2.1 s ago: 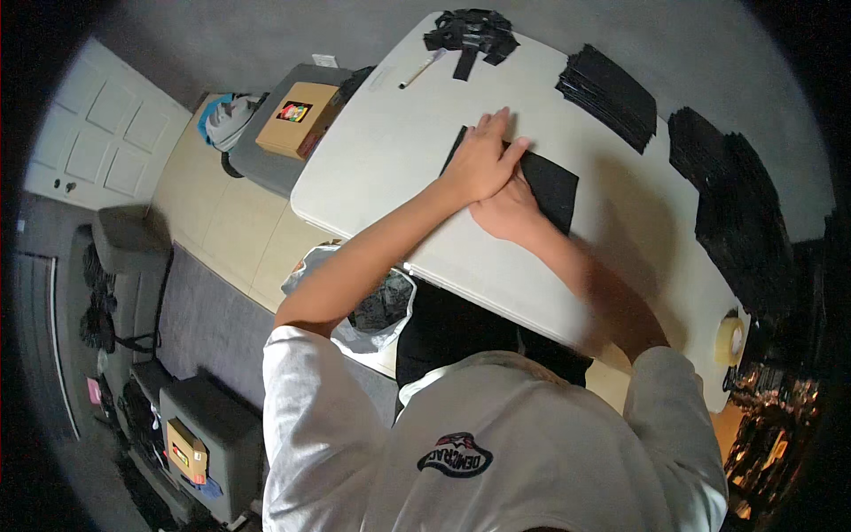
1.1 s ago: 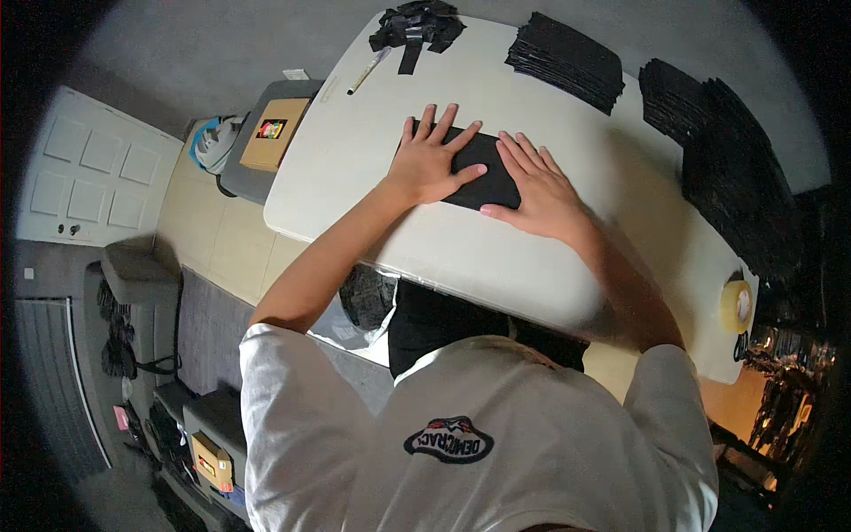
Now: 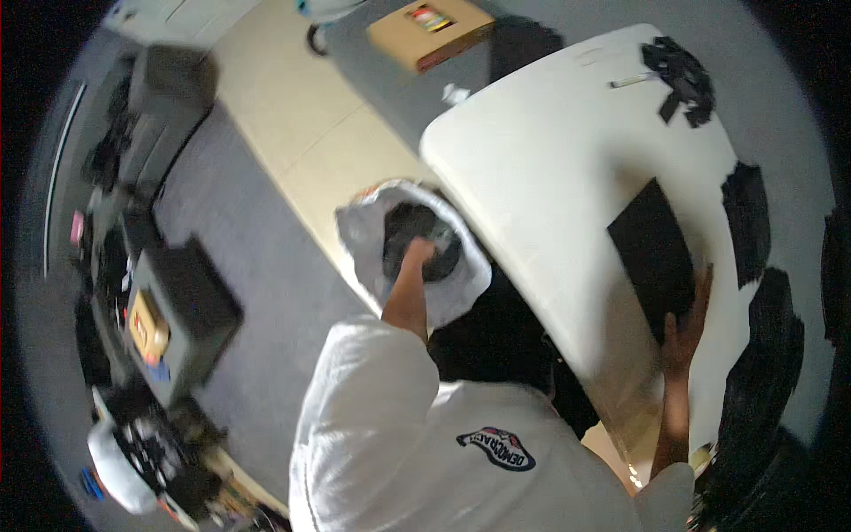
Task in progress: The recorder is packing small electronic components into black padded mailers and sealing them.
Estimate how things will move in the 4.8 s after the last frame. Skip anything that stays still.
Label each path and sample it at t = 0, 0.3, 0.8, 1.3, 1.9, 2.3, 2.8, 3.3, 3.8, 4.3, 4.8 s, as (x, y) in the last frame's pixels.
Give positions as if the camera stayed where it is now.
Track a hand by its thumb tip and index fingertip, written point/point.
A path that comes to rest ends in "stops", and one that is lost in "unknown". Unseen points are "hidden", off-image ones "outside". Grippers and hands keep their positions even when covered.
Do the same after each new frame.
camouflage item in clear plastic wrap: hidden hidden hidden (405, 262) (744, 348) (758, 371) (694, 341) (692, 325) (696, 345) (696, 365) (695, 366)
left hand: (467, 246)/(460, 245) (481, 227)/(476, 220) (477, 211)/(468, 206) (392, 217)/(378, 219) (735, 324)/(735, 280) (768, 340)/(771, 297) (714, 305)/(709, 285) (690, 292)/(700, 280) (675, 338)/(675, 330) (649, 407)/(651, 403) (654, 395)/(673, 377)
right hand: (681, 316)/(714, 284) (671, 330)/(705, 288) (665, 328)/(695, 291) (648, 307)/(688, 266) (713, 393)/(746, 338) (755, 387)/(762, 370) (710, 342)/(713, 332) (674, 317)/(703, 299) (682, 321)/(712, 307) (674, 340)/(709, 321) (673, 370)/(711, 350)

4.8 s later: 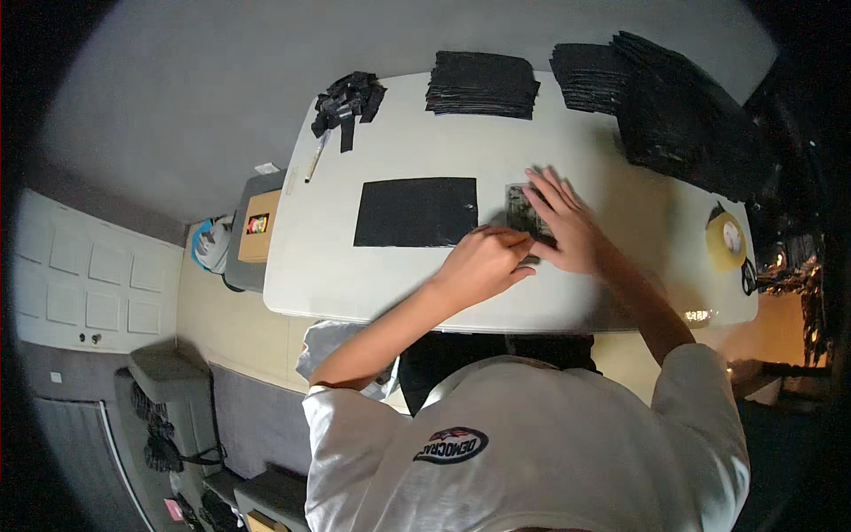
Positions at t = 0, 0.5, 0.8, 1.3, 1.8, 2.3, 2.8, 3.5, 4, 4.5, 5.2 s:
black plastic mailer: (418, 211) (418, 211) (418, 211) (418, 211) (418, 211) (416, 210) (438, 215) (486, 215) (486, 212) (507, 218) (503, 218)
camouflage item in clear plastic wrap: (535, 213) (541, 212) (542, 208) (542, 206) (529, 184) (560, 189) (532, 204) (535, 221) hidden hidden hidden
left hand: (528, 274)/(525, 246) (522, 254)/(515, 240) (530, 243)/(524, 225) (520, 214)/(512, 185) (502, 182)/(508, 164) (469, 215)/(469, 208) (470, 209)/(466, 202) (495, 214)/(493, 204) (549, 234)/(554, 222) (484, 207)/(483, 190) (458, 265)/(467, 236)
right hand: (534, 237)/(531, 187) (555, 265)/(558, 238) (566, 238)/(566, 226) (562, 213)/(563, 200) (559, 196)/(558, 174) (584, 204)/(587, 185) (563, 220)/(566, 202) (547, 230)/(548, 211) (537, 231)/(533, 219) (563, 219)/(557, 204) (550, 221)/(551, 222)

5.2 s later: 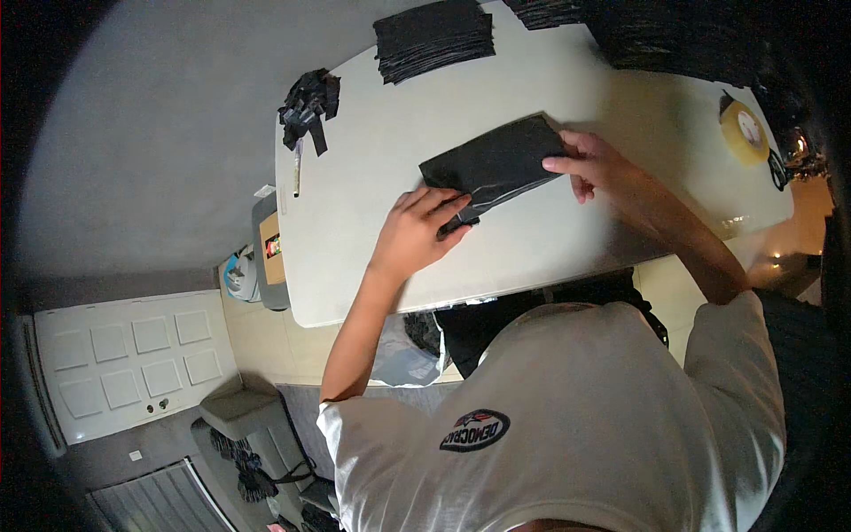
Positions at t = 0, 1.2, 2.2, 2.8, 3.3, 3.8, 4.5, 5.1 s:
black plastic mailer: (495, 169) (531, 152) (376, 77) (400, 85) (490, 141) (503, 153) stops
left hand: (466, 230)/(465, 198) (504, 170)/(489, 121) (437, 156)/(373, 113) (423, 148)/(375, 110) (419, 139)/(385, 116) (464, 210)/(468, 188) (453, 210)/(448, 205) (484, 219)/(462, 224)
right hand: (548, 155)/(551, 156) (532, 99)/(541, 84) (365, 11)/outside (380, 36)/(397, 9) (508, 74)/(502, 44) (486, 199)/(462, 163) (482, 204)/(452, 174) (469, 191)/(444, 160)

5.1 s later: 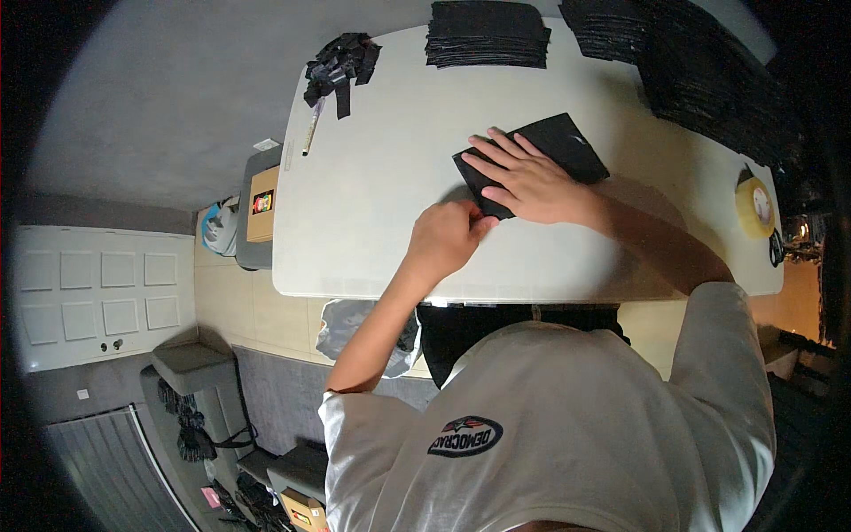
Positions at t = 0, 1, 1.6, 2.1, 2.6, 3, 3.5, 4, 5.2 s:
black plastic mailer: (531, 165) (531, 170) (531, 168) (531, 168) (535, 177) (528, 188) (544, 138) (512, 146) (504, 164)
left hand: (496, 224)/(472, 223) (491, 230)/(465, 231) (548, 175)/(526, 129) (541, 177)/(516, 129) (532, 146)/(521, 121) (529, 145)/(518, 122) (521, 140)/(511, 140) (480, 138)/(475, 141) (464, 144)/(438, 138)
right hand: (486, 193)/(469, 156) (476, 201)/(465, 151) (517, 197)/(494, 158) (517, 196)/(500, 161) (569, 135)/(569, 108) (563, 135)/(570, 109) (570, 152)/(559, 104) (536, 148)/(541, 128) (534, 140)/(551, 117)

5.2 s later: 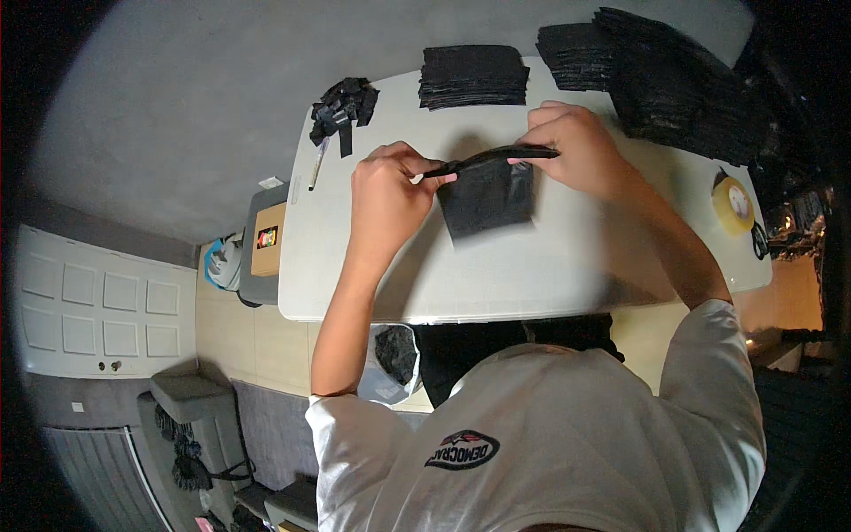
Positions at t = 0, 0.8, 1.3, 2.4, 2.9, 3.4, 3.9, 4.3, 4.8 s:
black plastic mailer: (488, 189) (485, 181) (478, 160) (487, 198) (491, 194) (492, 192) (491, 190) (478, 193) (487, 186)
left hand: (452, 173)/(430, 168) (467, 214)/(432, 195) (457, 203)/(427, 186) (465, 243)/(456, 230) (474, 231)/(464, 200) (473, 213)/(469, 174) (470, 208)/(470, 175) (469, 210)/(463, 167) (517, 178)/(493, 142)
right hand: (513, 166)/(526, 145) (525, 201)/(553, 186) (527, 189)/(534, 176) (539, 220)/(525, 213) (523, 227)/(535, 212) (522, 206)/(540, 210) (524, 188)/(531, 172) (472, 212)/(474, 165) (480, 216)/(468, 173)

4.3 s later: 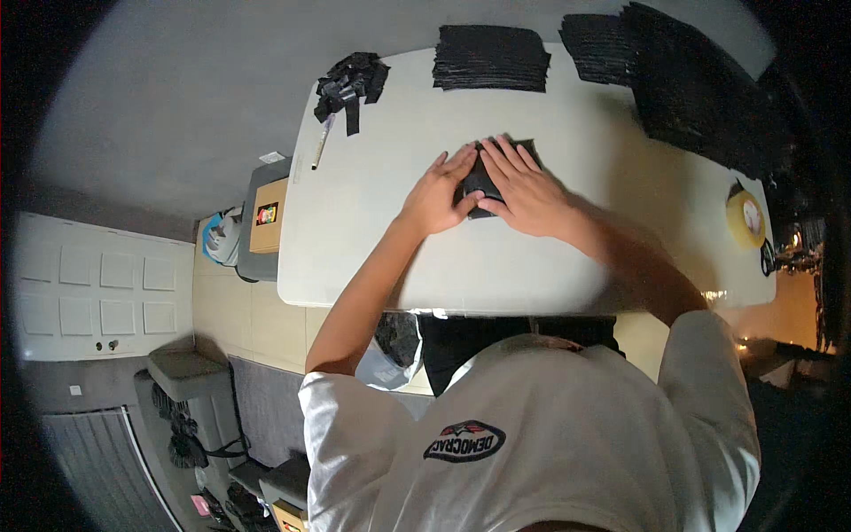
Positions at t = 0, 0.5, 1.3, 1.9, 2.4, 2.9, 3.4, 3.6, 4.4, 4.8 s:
black plastic mailer: (489, 180) (499, 173) (500, 174) (499, 184) (500, 182) (504, 177) (513, 171) (509, 175) stops
small piece of clear tape: hidden hidden hidden hidden hidden hidden (349, 311) (345, 302) (488, 139) (498, 144)
left hand: (479, 197)/(474, 151) (531, 168)/(508, 128) (520, 164)/(501, 126) (470, 186)/(472, 149) (467, 185)/(472, 151) (288, 349)/(295, 323) (329, 313)/(350, 305) (331, 306)/(346, 305) (494, 185)/(474, 142) (500, 186)/(485, 148)
right hand: (482, 200)/(487, 150) (490, 204)/(479, 158) (491, 198)/(481, 149) (500, 184)/(482, 146) (516, 175)/(501, 164) (516, 162)/(507, 159) (526, 155)/(520, 151) (523, 158)/(517, 154) (513, 168)/(502, 153) (512, 165)/(506, 138)

